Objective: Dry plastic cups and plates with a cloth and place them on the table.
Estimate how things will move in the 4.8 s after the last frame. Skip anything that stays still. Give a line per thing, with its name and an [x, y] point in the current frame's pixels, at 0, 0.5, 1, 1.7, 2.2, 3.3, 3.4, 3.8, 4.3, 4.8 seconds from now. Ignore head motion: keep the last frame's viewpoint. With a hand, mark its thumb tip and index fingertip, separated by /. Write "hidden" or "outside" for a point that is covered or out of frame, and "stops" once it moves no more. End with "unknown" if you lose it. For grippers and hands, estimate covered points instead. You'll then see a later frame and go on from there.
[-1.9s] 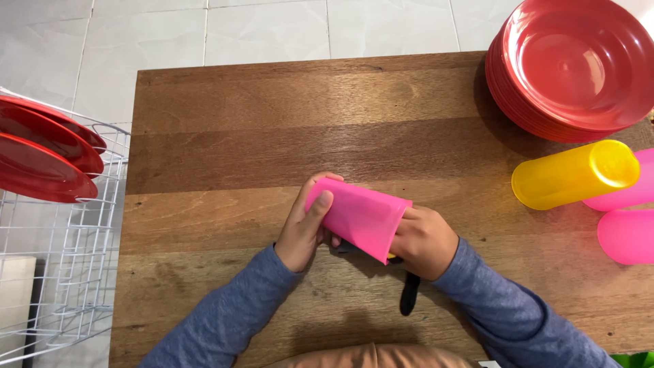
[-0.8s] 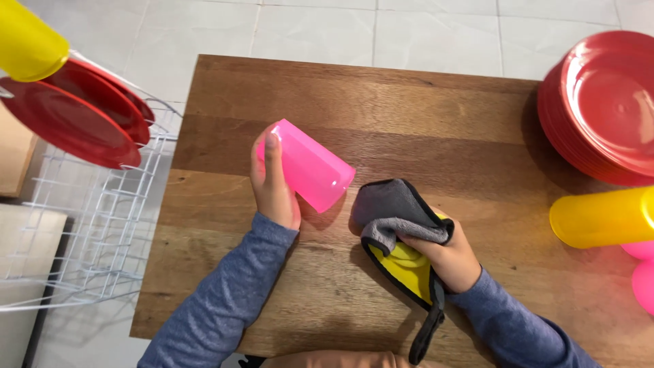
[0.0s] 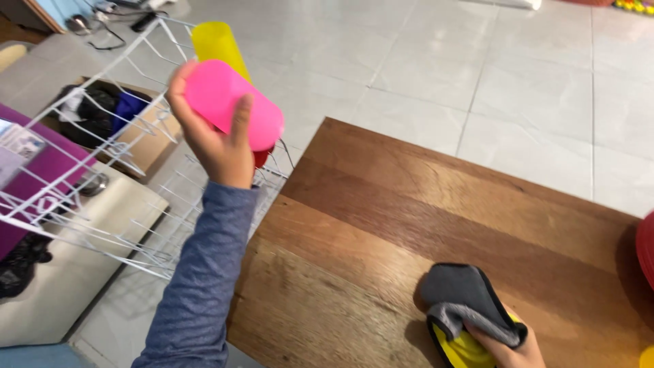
pink plastic cup: [233, 104] [202, 82] [206, 92] [264, 131] stops
gray and yellow cloth: [470, 312] [471, 309] [471, 307] [468, 319] [476, 327] [476, 327] [476, 327] [476, 327] [475, 357] [521, 284]
red plastic plate: [649, 243] [649, 243] [649, 243] [649, 243] [649, 243] [651, 237] [570, 239] [422, 204] [408, 193] [504, 347]
left hand: [246, 99]/[190, 69] [223, 67]/[170, 48] [240, 95]/[186, 73] [453, 262]/[453, 263] [449, 261]/[449, 261] [424, 224]/[432, 221] [424, 222]/[445, 214] [381, 214]/[383, 193] [375, 184]/[377, 175] [440, 267]/[465, 276]

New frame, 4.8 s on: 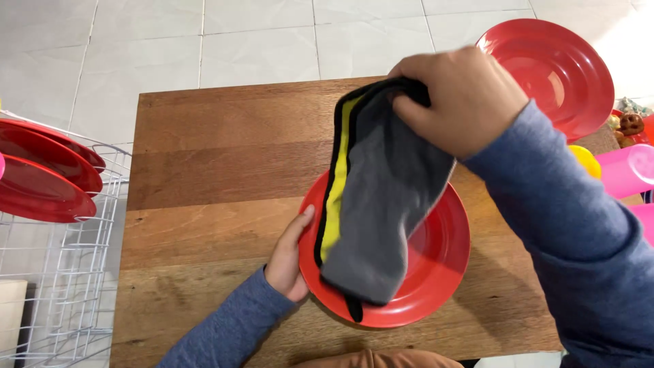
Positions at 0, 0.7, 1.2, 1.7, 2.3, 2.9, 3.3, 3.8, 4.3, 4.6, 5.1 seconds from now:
gray and yellow cloth: [380, 189] [340, 206] [373, 253] [396, 187] [376, 240] [345, 214] [381, 256] [375, 181] [360, 283] [420, 235] [347, 260]
red plastic plate: [393, 245] [371, 223] [352, 213] [371, 236] [359, 202] [373, 221] [360, 202] [373, 227] [359, 204] [363, 211] [377, 225]
left hand: [313, 209]/[342, 203] [287, 198]/[324, 185] [271, 192]/[309, 179] [296, 192]/[330, 190] [281, 174]/[315, 166] [297, 186]/[331, 182] [273, 184]/[306, 169] [290, 197]/[334, 184] [272, 188]/[307, 174] [278, 192]/[316, 179] [295, 201]/[340, 199]
right hand: [402, 97]/[394, 82] [312, 264]/[328, 176] [370, 310]/[352, 242] [375, 238]/[361, 173] [386, 293]/[352, 239] [355, 270]/[327, 202] [389, 302]/[360, 242] [356, 234]/[357, 166] [373, 309]/[336, 271] [416, 281]/[402, 218] [367, 314]/[326, 243]

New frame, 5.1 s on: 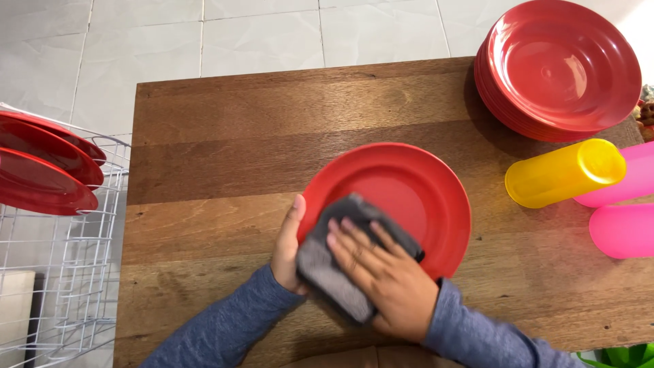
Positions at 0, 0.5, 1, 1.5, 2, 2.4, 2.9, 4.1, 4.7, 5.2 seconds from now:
gray and yellow cloth: [353, 258] [411, 213] [351, 273] [441, 234] [363, 200] [344, 266] [438, 230] [409, 266] [351, 254] [426, 243]
red plastic plate: [384, 224] [372, 216] [378, 225] [375, 231] [386, 249] [384, 230] [372, 223] [372, 224] [376, 232] [367, 220]
left hand: [298, 197]/[345, 195] [286, 189]/[324, 178] [297, 190]/[337, 185] [293, 186]/[330, 182] [295, 191]/[348, 184] [298, 190]/[339, 191] [287, 185]/[323, 180] [289, 186]/[324, 179] [298, 188]/[339, 186] [285, 184]/[321, 177]
right hand: [373, 314]/[331, 241] [404, 277]/[396, 196] [388, 339]/[328, 260] [440, 303]/[418, 219] [371, 262]/[343, 183] [374, 327]/[319, 255] [445, 295]/[416, 214] [419, 327]/[387, 249] [366, 318]/[325, 243] [437, 305]/[405, 230]

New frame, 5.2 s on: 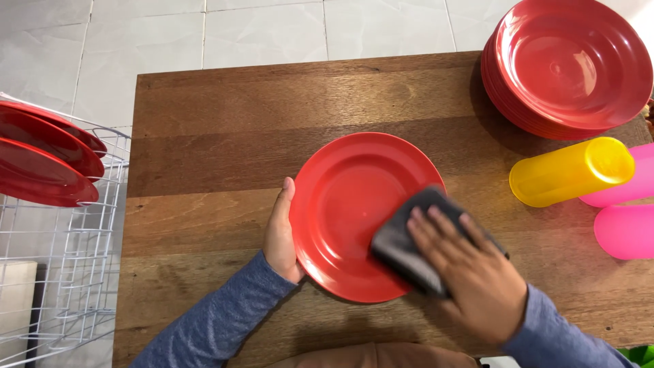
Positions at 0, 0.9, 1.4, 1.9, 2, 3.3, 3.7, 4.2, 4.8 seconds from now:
gray and yellow cloth: [429, 241] [346, 257] [428, 221] [360, 199] [350, 213] [362, 286] [430, 236] [394, 180] [357, 266]
red plastic plate: [370, 217] [377, 227] [372, 219] [383, 232] [380, 230] [373, 216] [372, 215] [385, 235] [384, 222]
left hand: [287, 179]/[324, 172] [301, 185]/[346, 192] [291, 180]/[330, 176] [303, 189]/[342, 180] [301, 190]/[342, 185] [291, 180]/[333, 174] [290, 180]/[329, 173] [306, 189]/[350, 181] [288, 187]/[360, 197]
right hand: [439, 304]/[408, 228] [352, 317]/[316, 248] [425, 278]/[408, 206] [363, 257]/[343, 182] [358, 270]/[331, 197] [379, 343]/[337, 268] [441, 296]/[412, 219] [372, 225]/[367, 160] [364, 334]/[329, 250]

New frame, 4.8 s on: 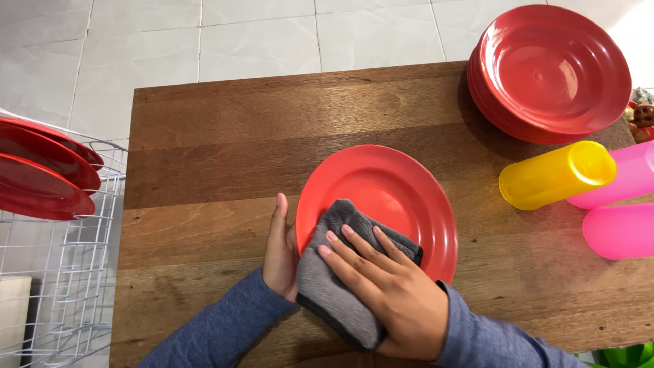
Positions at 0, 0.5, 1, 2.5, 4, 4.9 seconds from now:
gray and yellow cloth: [350, 271] [533, 234] [525, 180] [334, 238] [365, 290] [372, 173]
red plastic plate: [376, 227] [416, 231] [425, 226] [366, 231] [367, 225] [373, 248]
left hand: [282, 195]/[353, 203] [304, 200]/[319, 178] [299, 199]/[327, 186] [278, 193]/[335, 193] [290, 193]/[331, 189] [292, 196]/[338, 194]
right hand: [360, 337]/[323, 255] [497, 288]/[459, 230] [528, 222]/[495, 198] [326, 273]/[292, 226] [367, 328]/[332, 279] [368, 210]/[350, 149]

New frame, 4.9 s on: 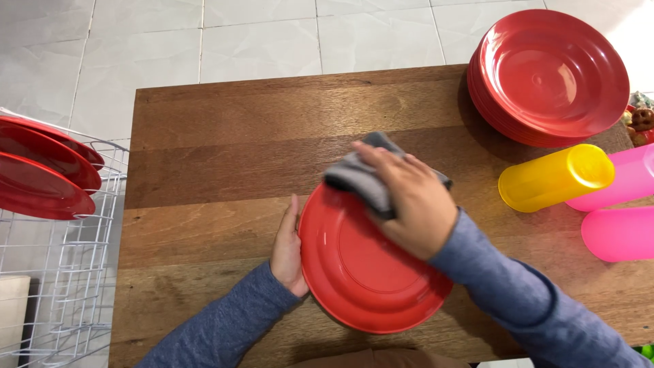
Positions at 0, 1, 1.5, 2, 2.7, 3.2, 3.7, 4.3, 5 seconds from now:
gray and yellow cloth: [376, 174] [438, 273] [412, 173] [367, 285] [427, 181] [338, 216] [368, 296] [481, 235] [517, 304]
red plastic plate: [376, 248] [375, 227] [374, 233] [371, 227] [375, 240] [377, 243] [372, 226] [373, 231] [412, 219]
left hand: [296, 196]/[342, 195] [297, 196]/[330, 193] [295, 196]/[328, 193] [293, 196]/[333, 193] [298, 198]/[326, 196] [285, 198]/[330, 189] [293, 197]/[334, 193] [290, 193]/[328, 191] [310, 202]/[320, 183]
right hand: [371, 211]/[354, 150] [445, 282]/[420, 259] [413, 207]/[400, 161] [372, 318]/[331, 277] [425, 203]/[419, 166] [336, 271]/[303, 205] [368, 324]/[332, 301] [460, 254]/[486, 201] [498, 285]/[487, 267]

